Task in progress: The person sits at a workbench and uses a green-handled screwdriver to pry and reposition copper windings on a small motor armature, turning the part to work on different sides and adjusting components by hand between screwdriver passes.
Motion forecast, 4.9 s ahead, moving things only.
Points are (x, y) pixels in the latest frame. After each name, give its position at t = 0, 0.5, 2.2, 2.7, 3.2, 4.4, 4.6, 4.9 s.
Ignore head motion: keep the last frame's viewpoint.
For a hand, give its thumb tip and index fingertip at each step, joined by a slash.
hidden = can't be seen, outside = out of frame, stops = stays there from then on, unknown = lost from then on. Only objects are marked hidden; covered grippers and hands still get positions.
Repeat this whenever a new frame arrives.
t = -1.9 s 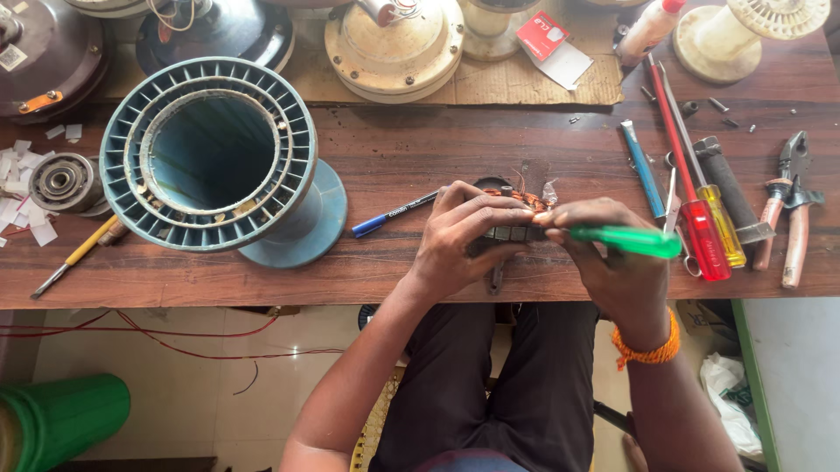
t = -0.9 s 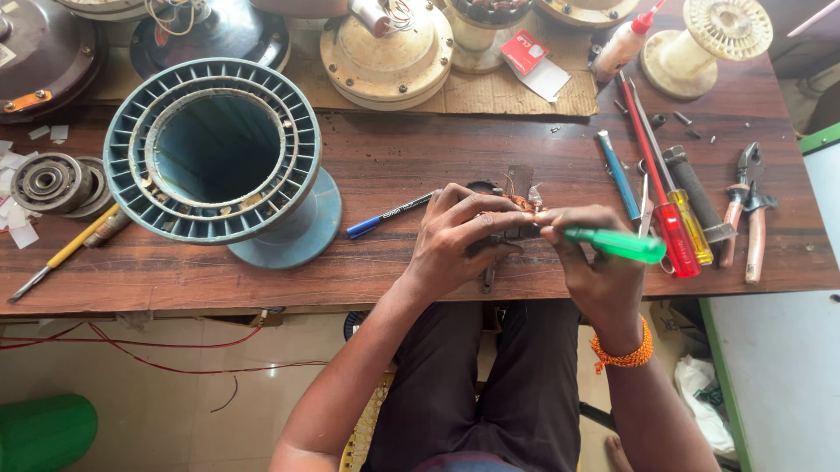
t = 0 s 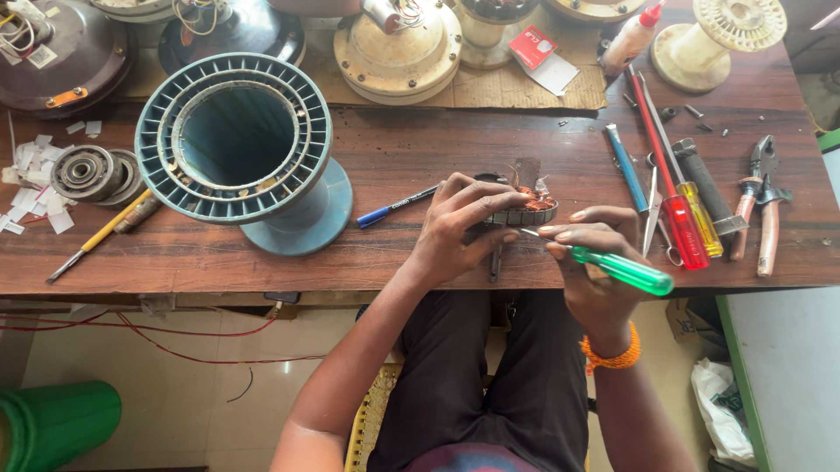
green-handled screwdriver: (598, 260) (582, 202) hidden hidden hidden (555, 193) stops
motor armature with copper windings: (512, 212) (505, 206) (463, 175) (465, 179) (505, 180) (485, 192) stops
left hand: (519, 240)/(525, 194) (515, 239)/(511, 181) (470, 173)/(446, 140) (467, 166)/(444, 124) (469, 171)/(450, 131) (419, 189)/(402, 135) (416, 197)/(400, 143) (487, 226)/(468, 182)
right hand: (550, 237)/(565, 235) (583, 219)/(598, 198) unknown

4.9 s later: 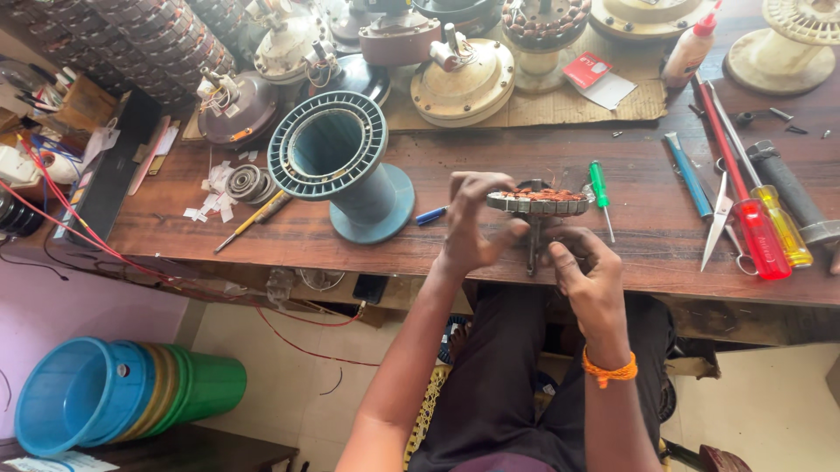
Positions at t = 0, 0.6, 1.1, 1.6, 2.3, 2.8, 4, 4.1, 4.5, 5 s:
left hand: (525, 224)/(504, 182) (563, 228)/(574, 213) (537, 190)/(540, 177) (552, 196)/(550, 183) (556, 273)/(557, 263) (554, 262)/(551, 242) (544, 226)/(556, 193) (546, 228)/(556, 194) (552, 232)/(561, 194) (552, 236)/(561, 192)
right hand: (554, 244)/(547, 235) (591, 240)/(581, 229) (570, 243)/(563, 253) (592, 277)/(576, 276) (570, 240)/(546, 233) (572, 237)/(554, 233) (564, 255)/(562, 251) (557, 258)/(559, 250) (559, 265)/(558, 252) (550, 276)/(551, 267)

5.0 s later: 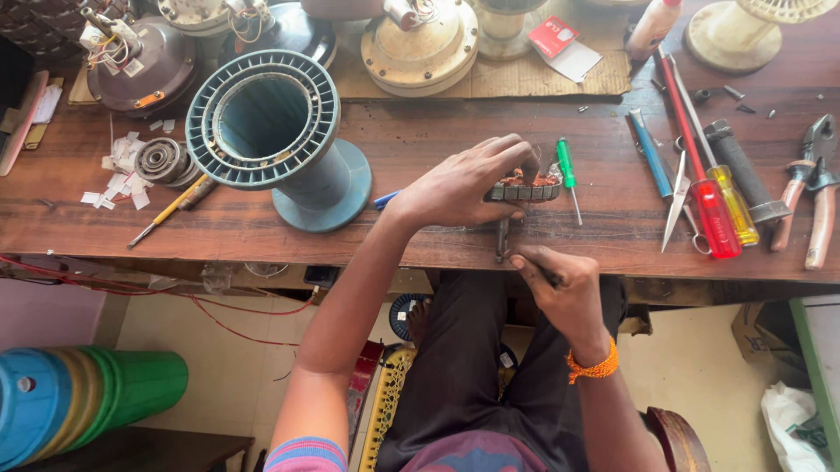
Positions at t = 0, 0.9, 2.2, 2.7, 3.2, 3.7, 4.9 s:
left hand: (518, 218)/(528, 172) (510, 228)/(522, 215) (514, 207)/(495, 201) (511, 209)/(494, 205) (520, 208)/(493, 190) (516, 220)/(531, 218) (527, 214)/(501, 194)
right hand: (515, 258)/(516, 249) (567, 266)/(547, 243) (519, 161)/(520, 157) (526, 160)/(522, 158) (559, 186)/(563, 177) (525, 236)/(528, 232) (565, 174)/(569, 168)

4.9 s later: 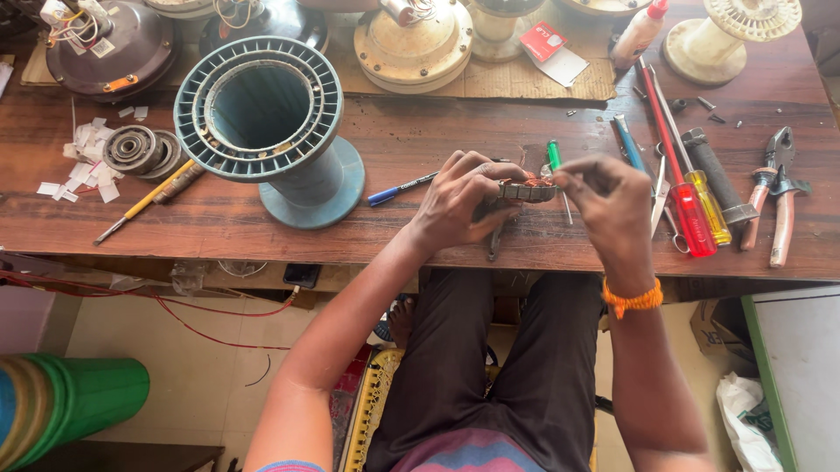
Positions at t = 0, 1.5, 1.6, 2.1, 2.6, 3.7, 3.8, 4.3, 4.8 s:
left hand: (519, 213)/(495, 193) (506, 206)/(485, 209) (504, 205)/(486, 205) (518, 214)/(497, 200) (506, 206)/(512, 193) (504, 203)/(487, 205) (507, 208)/(496, 204) (513, 212)/(519, 198) (510, 206)/(495, 207)
right hand: (555, 175)/(558, 169) (516, 177)/(523, 173) (515, 172)/(517, 164) (537, 172)/(539, 165) (530, 209)/(537, 212) (528, 159)/(530, 152) (535, 161)/(540, 155) (534, 211)/(539, 208) (533, 236)/(538, 233)

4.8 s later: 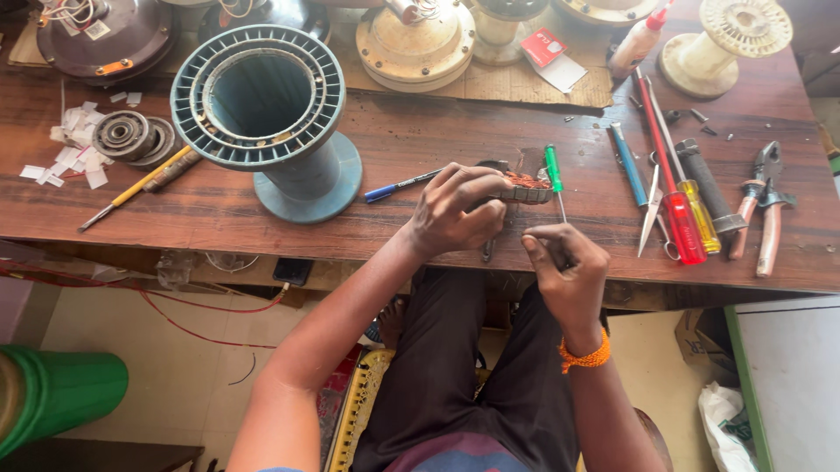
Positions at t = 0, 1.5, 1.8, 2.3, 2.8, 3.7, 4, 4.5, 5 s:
left hand: (506, 208)/(491, 208) (515, 213)/(510, 193) (505, 212)/(515, 213) (500, 208)/(484, 208) (500, 207)/(484, 202) (501, 213)/(525, 212) (505, 212)/(515, 211) (506, 208)/(486, 207) (508, 211)/(496, 206)
right hand: (528, 239)/(533, 236) (520, 217)/(528, 216) (517, 232)/(523, 232) (524, 195)/(529, 191) (513, 161)/(512, 159) (523, 224)/(530, 227) (516, 233)/(523, 233) (514, 184)/(521, 177) (524, 165)/(525, 163)

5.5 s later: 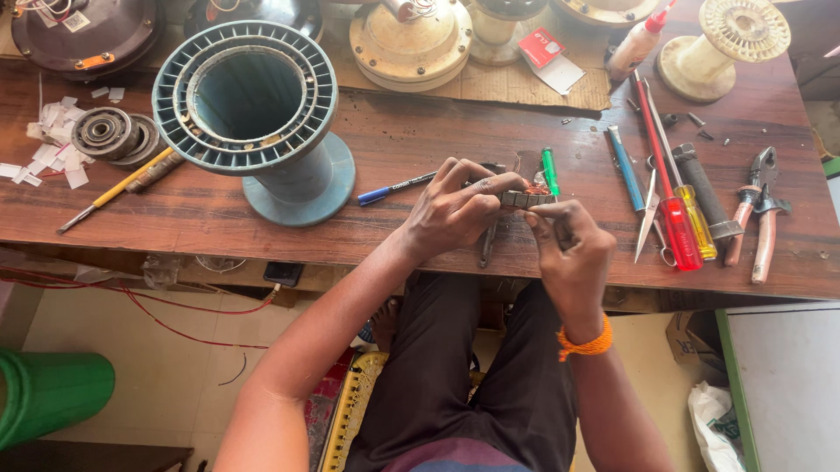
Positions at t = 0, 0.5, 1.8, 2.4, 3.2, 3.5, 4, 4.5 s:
left hand: (503, 211)/(489, 206) (497, 217)/(503, 220) (487, 219)/(487, 208) (503, 217)/(492, 204) (501, 213)/(487, 216) (489, 211)/(473, 210) (494, 210)/(478, 212) (506, 214)/(494, 204)
right hand: (532, 213)/(537, 214) (514, 240)/(520, 242) (551, 193)/(556, 187) (524, 222)/(528, 220) (513, 237)/(517, 233) (511, 203)/(521, 198) (505, 167)/(507, 165) (537, 213)/(543, 207)

